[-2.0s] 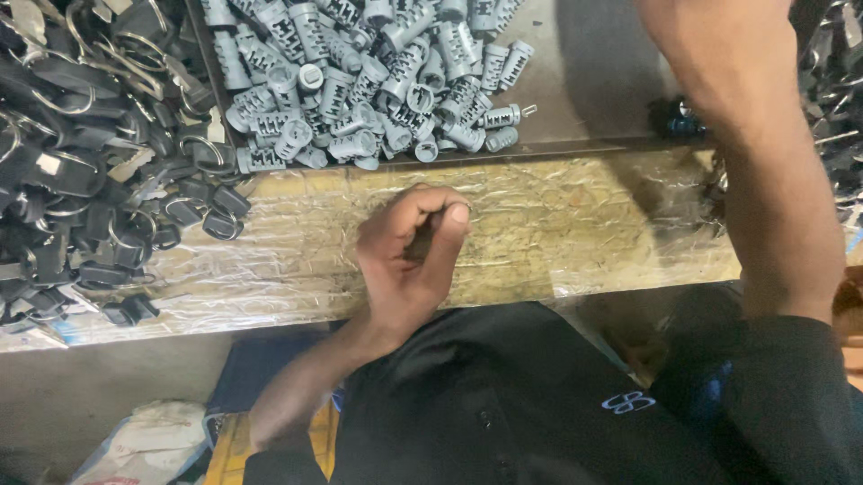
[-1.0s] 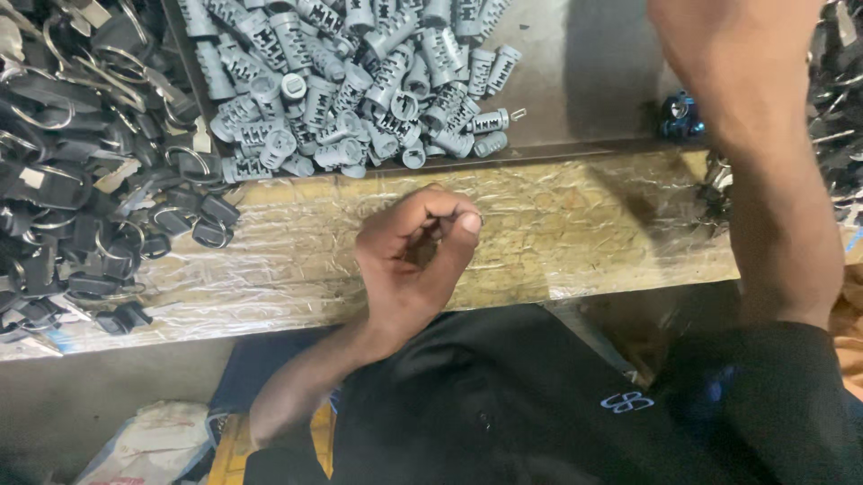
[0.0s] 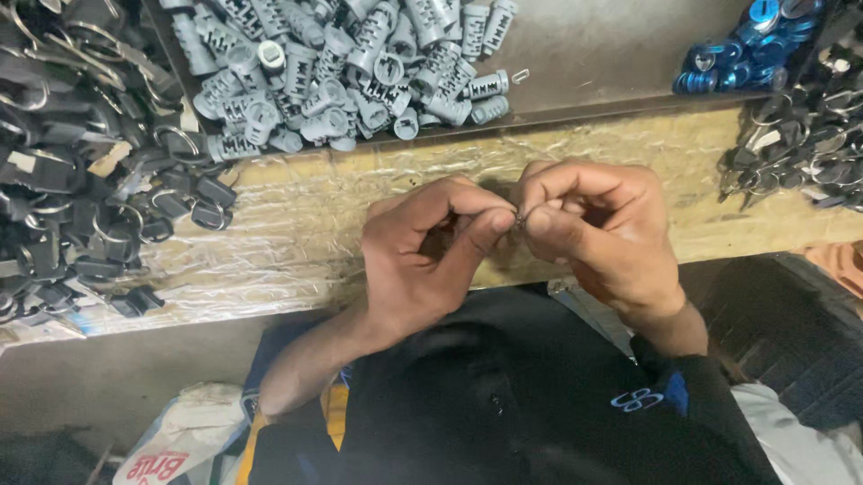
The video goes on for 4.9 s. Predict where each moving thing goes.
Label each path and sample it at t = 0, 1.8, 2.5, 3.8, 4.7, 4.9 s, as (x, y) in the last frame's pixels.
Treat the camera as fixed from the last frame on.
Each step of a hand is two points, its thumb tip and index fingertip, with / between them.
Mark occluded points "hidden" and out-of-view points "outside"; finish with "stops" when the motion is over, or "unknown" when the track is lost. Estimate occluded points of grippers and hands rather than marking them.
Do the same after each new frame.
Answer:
left hand: (504, 216)/(501, 217) (461, 190)/(467, 191) (478, 228)/(492, 224) (464, 206)/(471, 207) (518, 223)/(523, 240) (514, 222)/(517, 231)

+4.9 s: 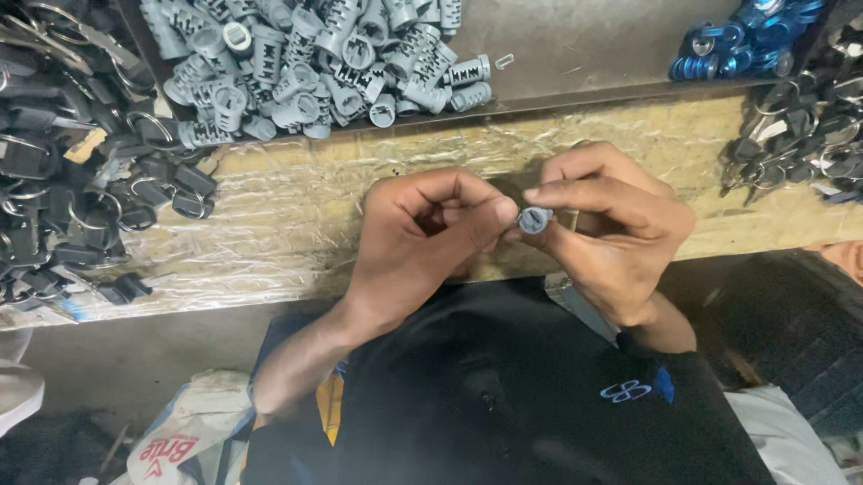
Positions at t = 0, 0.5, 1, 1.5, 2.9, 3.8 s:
grey lock cylinder: (534, 220) (521, 209) (509, 232) (440, 187) hidden (488, 232)
blue lock cap: hidden hidden hidden hidden (506, 278) (504, 233)
left hand: (502, 214)/(506, 223) (501, 201)/(492, 210) (528, 252)/(499, 212) (432, 189)/(424, 180) (507, 281)/(502, 255) (495, 234)/(513, 216)
right hand: (522, 225)/(540, 191) (530, 209)/(547, 195) (495, 244)/(517, 213) (771, 25)/(792, 5) (506, 303)/(523, 261) (607, 231)/(595, 223)

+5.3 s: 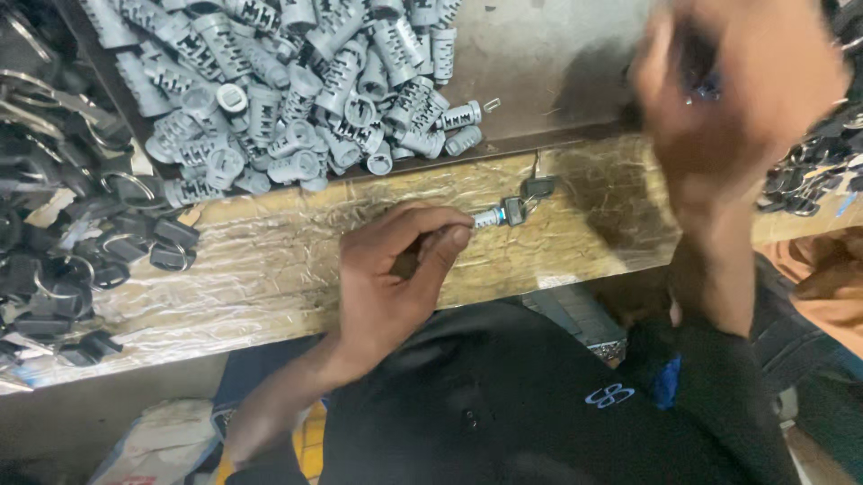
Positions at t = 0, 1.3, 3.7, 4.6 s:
left hand: (461, 237)/(464, 219) (443, 230)/(449, 241) (437, 219)/(438, 218) (453, 251)/(467, 240)
right hand: (652, 67)/(668, 71) outside (440, 21)/outside (475, 251)/(491, 256)

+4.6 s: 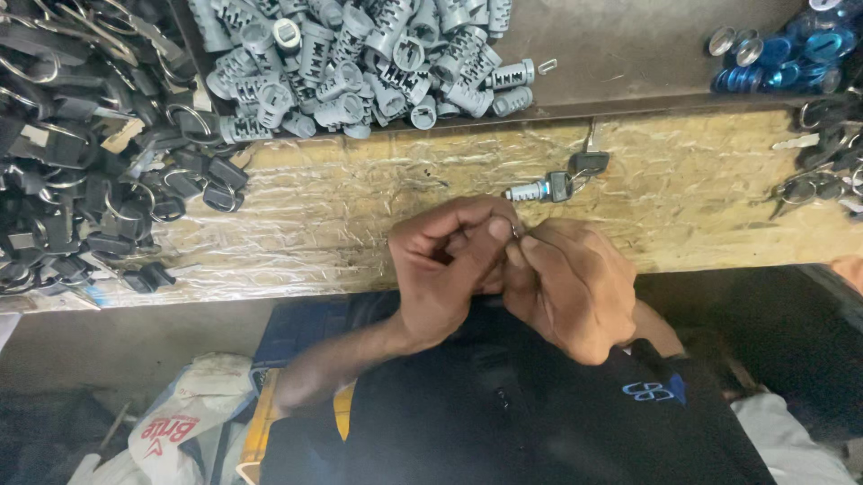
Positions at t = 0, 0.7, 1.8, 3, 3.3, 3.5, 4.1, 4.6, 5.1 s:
grey lock cylinder: hidden hidden (558, 218) (509, 215) hidden hidden hidden (530, 213) (499, 218)
blue lock cap: hidden hidden hidden hidden hidden hidden hidden (558, 196) (523, 239)
left hand: (494, 225)/(510, 215) (499, 196)/(501, 194) (530, 209)/(536, 222) (507, 214)/(502, 212) (501, 210)/(493, 205) (509, 210)/(500, 204) (509, 199)/(502, 194) (514, 218)/(521, 204) (534, 273)/(539, 255)
right hand: (518, 227)/(534, 232) (557, 109)/(563, 102) (552, 222)/(564, 199) (745, 92)/(765, 58) (704, 28)/outside (651, 67)/(645, 43) (703, 34)/outside (579, 209)/(586, 197) (526, 280)/(556, 265)

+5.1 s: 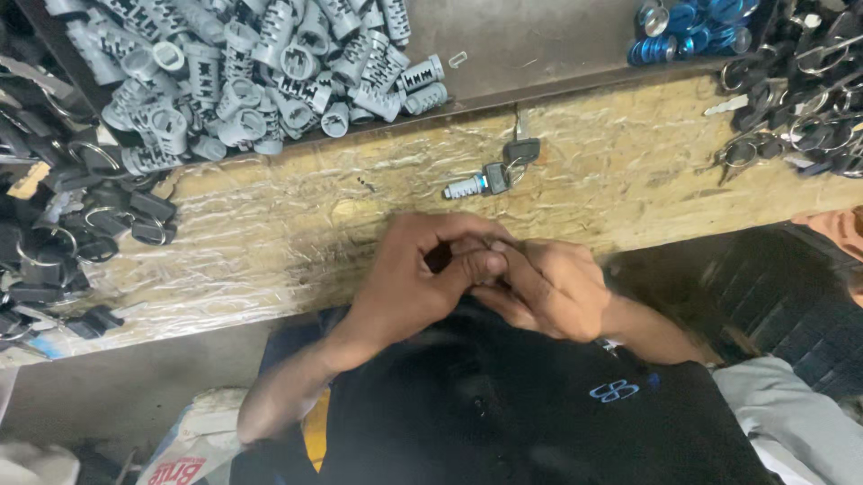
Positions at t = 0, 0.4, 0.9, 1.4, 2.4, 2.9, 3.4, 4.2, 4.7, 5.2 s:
black-headed keys on a ring: (511, 163) (511, 163) (506, 243) (452, 257) hidden hidden hidden hidden hidden hidden
grey lock cylinder: (441, 217) (421, 224) (393, 233) hidden hidden hidden hidden hidden hidden hidden
blue lock cap: (470, 235) (454, 266) (409, 234) (426, 254) hidden hidden hidden hidden hidden hidden
left hand: (495, 268)/(499, 249) (434, 252)/(456, 234) (418, 238)/(421, 214) (420, 261)/(428, 233) (457, 199)/(451, 198) (441, 184)/(441, 186) (441, 177)/(437, 167) (448, 191)/(454, 184) (455, 185)/(450, 184) (434, 196)/(433, 206)
right hand: (487, 276)/(511, 257) (550, 219)/(550, 191) (516, 245)/(511, 221) (484, 268)/(475, 254) outside outside outside (509, 130)/(506, 109) unknown

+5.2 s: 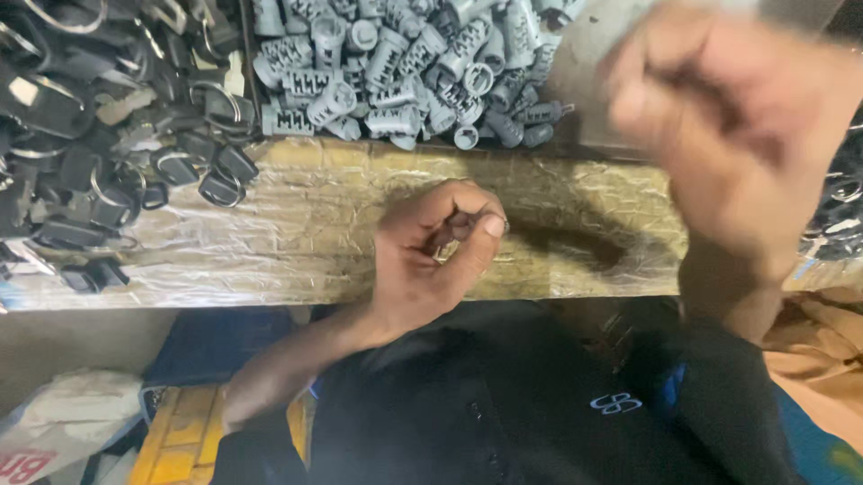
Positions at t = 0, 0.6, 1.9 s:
left hand: (499, 223)/(495, 231) (528, 242)/(530, 241) (491, 201)/(490, 197)
right hand: (619, 88)/(622, 87) (555, 248)/(545, 249) (579, 37)/(580, 22)

